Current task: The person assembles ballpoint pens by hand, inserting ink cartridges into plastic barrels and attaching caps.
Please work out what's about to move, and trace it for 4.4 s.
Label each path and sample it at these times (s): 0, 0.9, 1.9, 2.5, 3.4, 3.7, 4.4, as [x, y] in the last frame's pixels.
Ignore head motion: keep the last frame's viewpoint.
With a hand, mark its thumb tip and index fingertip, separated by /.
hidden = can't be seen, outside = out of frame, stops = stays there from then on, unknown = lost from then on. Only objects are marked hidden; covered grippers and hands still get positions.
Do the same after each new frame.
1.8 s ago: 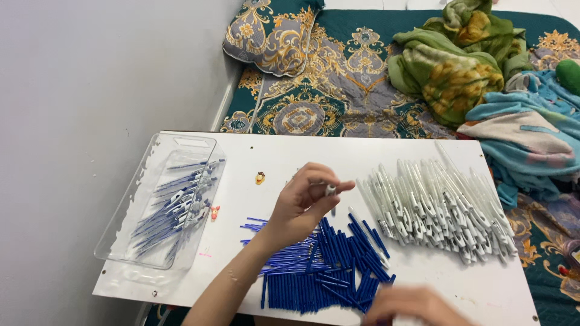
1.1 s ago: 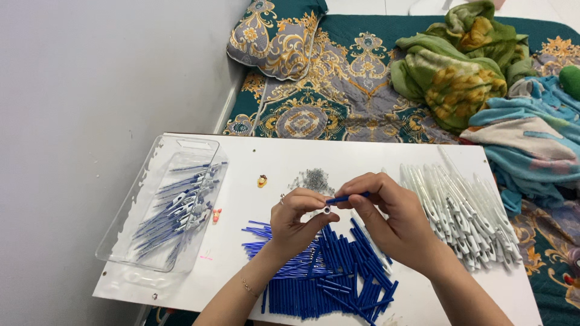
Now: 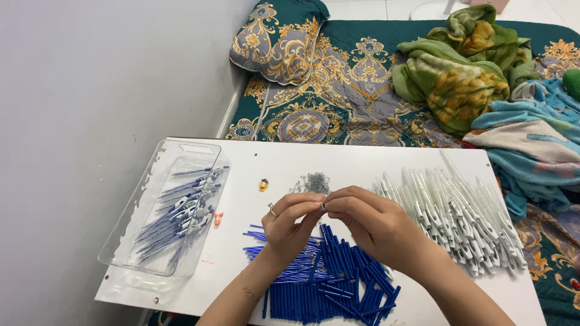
clear pen barrel with white clip: [322, 206] [314, 203] [336, 202] [337, 205] [335, 199] [339, 199] hidden
left hand: [326, 207]/[319, 204] [317, 204]/[300, 205] [319, 215]/[320, 205] [326, 217]/[320, 210] [327, 213]/[319, 208] [329, 214]/[322, 209] [152, 217]/[170, 200]
right hand: [337, 213]/[330, 211] [337, 201]/[328, 200] [365, 194]/[365, 195] [363, 194]/[367, 197] [358, 184]/[355, 187] [359, 181]/[358, 187] [371, 221]/[367, 214]

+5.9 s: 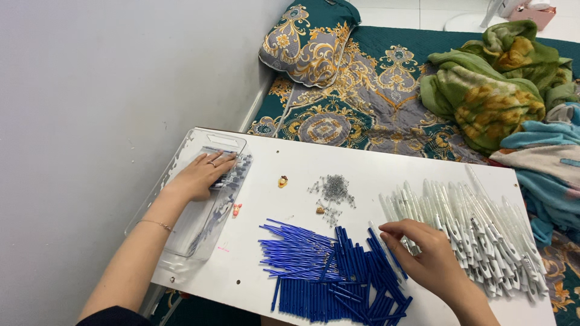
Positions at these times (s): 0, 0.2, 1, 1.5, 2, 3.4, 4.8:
thin blue ink cartridge: hidden hidden hidden hidden hidden [390, 233] [455, 210]
left hand: [206, 184]/[237, 162] [207, 195]/[229, 153] [204, 200]/[204, 188] [190, 190]/[193, 168] [278, 221]/[288, 228] [322, 209]/[322, 209] [380, 208]/[391, 211]
right hand: [385, 237]/[380, 232] [383, 238]/[380, 233] [382, 245]/[378, 240] [386, 238]/[386, 235] [380, 240]/[381, 238] [388, 237]/[380, 237] [454, 205]/[452, 202]

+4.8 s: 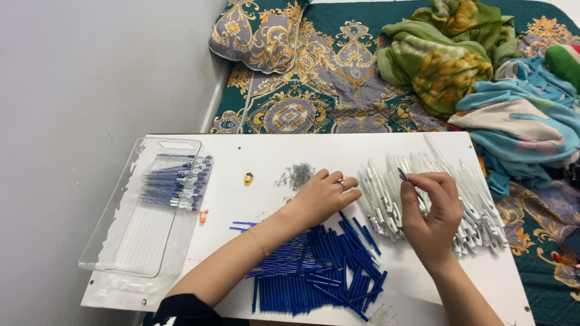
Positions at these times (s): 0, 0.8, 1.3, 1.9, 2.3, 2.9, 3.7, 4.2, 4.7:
thin blue ink cartridge: [410, 185] [365, 189] [373, 188] hidden hidden hidden hidden hidden hidden
clear pen barrel with white clip: hidden [332, 190] [331, 190] [310, 180] [316, 189] [297, 198] [304, 213] stops
left hand: [344, 192]/[354, 193] [303, 185]/[315, 185] [306, 191]/[315, 187] [307, 191]/[310, 192] [313, 198]/[315, 192] [318, 197]/[315, 191] [322, 202]/[322, 198] [320, 198]/[319, 196] [318, 198]/[317, 198]
right hand: [409, 180]/[406, 177] [388, 188]/[375, 186] [389, 192]/[371, 186] [360, 223]/[363, 216] [352, 228]/[362, 229] [352, 229]/[365, 232] [352, 227]/[358, 223] [356, 228]/[357, 221] [373, 235]/[361, 231]

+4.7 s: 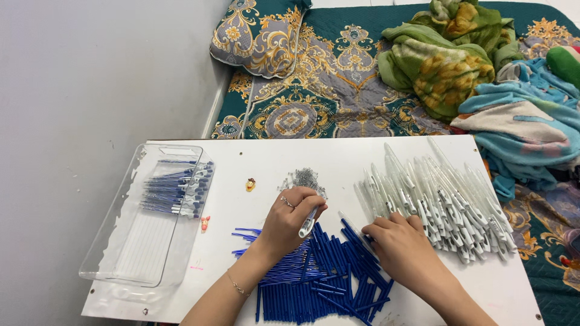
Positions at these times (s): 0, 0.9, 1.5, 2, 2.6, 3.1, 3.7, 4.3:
clear pen barrel with white clip: [310, 220] [313, 217] [313, 218] [324, 216] [328, 218] [334, 220] [342, 217] [347, 223]
dark blue plastic tube: [369, 238] [364, 235] [366, 238] [371, 233] [371, 232] [378, 228] [386, 215] [388, 219]
left hand: [322, 205]/[321, 205] [322, 203]/[321, 202] [320, 202]/[320, 202] [313, 199]/[321, 199] [322, 203]/[323, 201] [329, 211]/[334, 203] [330, 215]/[334, 208] [336, 223]/[339, 215]
right hand: [378, 241]/[366, 237] [364, 243]/[368, 233] [367, 243]/[370, 240] [378, 237]/[376, 231] [379, 236]/[379, 232] [384, 230]/[382, 225] [389, 219]/[386, 212] [393, 221]/[391, 213]

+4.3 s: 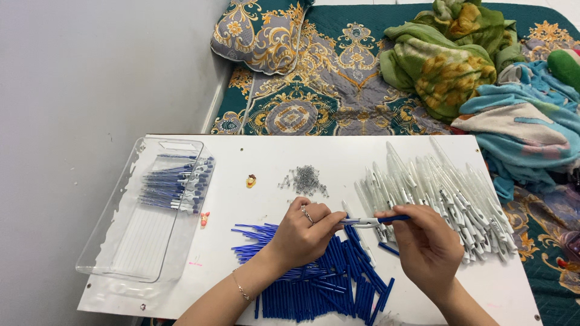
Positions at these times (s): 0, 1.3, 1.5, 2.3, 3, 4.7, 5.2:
clear pen barrel with white clip: [351, 222] [349, 226] [352, 228] [355, 220] [161, 176] hidden hidden
dark blue plastic tube: [393, 218] [384, 230] [385, 227] [387, 214] hidden hidden hidden
left hand: [340, 221]/[343, 213] [342, 220]/[344, 215] [346, 226]/[346, 218] [340, 225]/[347, 214] [135, 196]/[153, 189] unknown
right hand: [398, 221]/[397, 212] [382, 231]/[381, 225] [384, 231]/[393, 223] [390, 218]/[386, 209] [359, 244]/[359, 224] [363, 219]/[355, 212] [360, 223]/[353, 217]

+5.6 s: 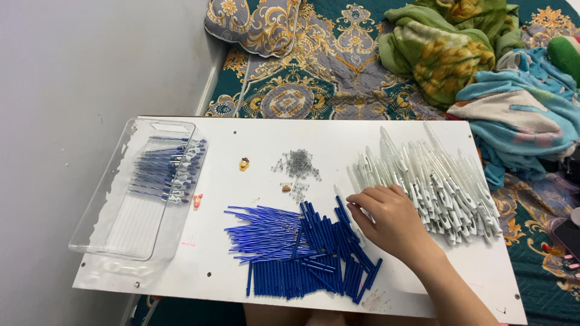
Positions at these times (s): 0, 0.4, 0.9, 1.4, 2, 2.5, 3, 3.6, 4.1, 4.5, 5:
right hand: [352, 205]/[349, 202] [354, 216]/[363, 221] [354, 218]/[362, 218] [359, 211]/[368, 215] [358, 207]/[367, 211] [356, 207]/[364, 208] [349, 209]/[334, 200] [334, 216]/[333, 216] stops

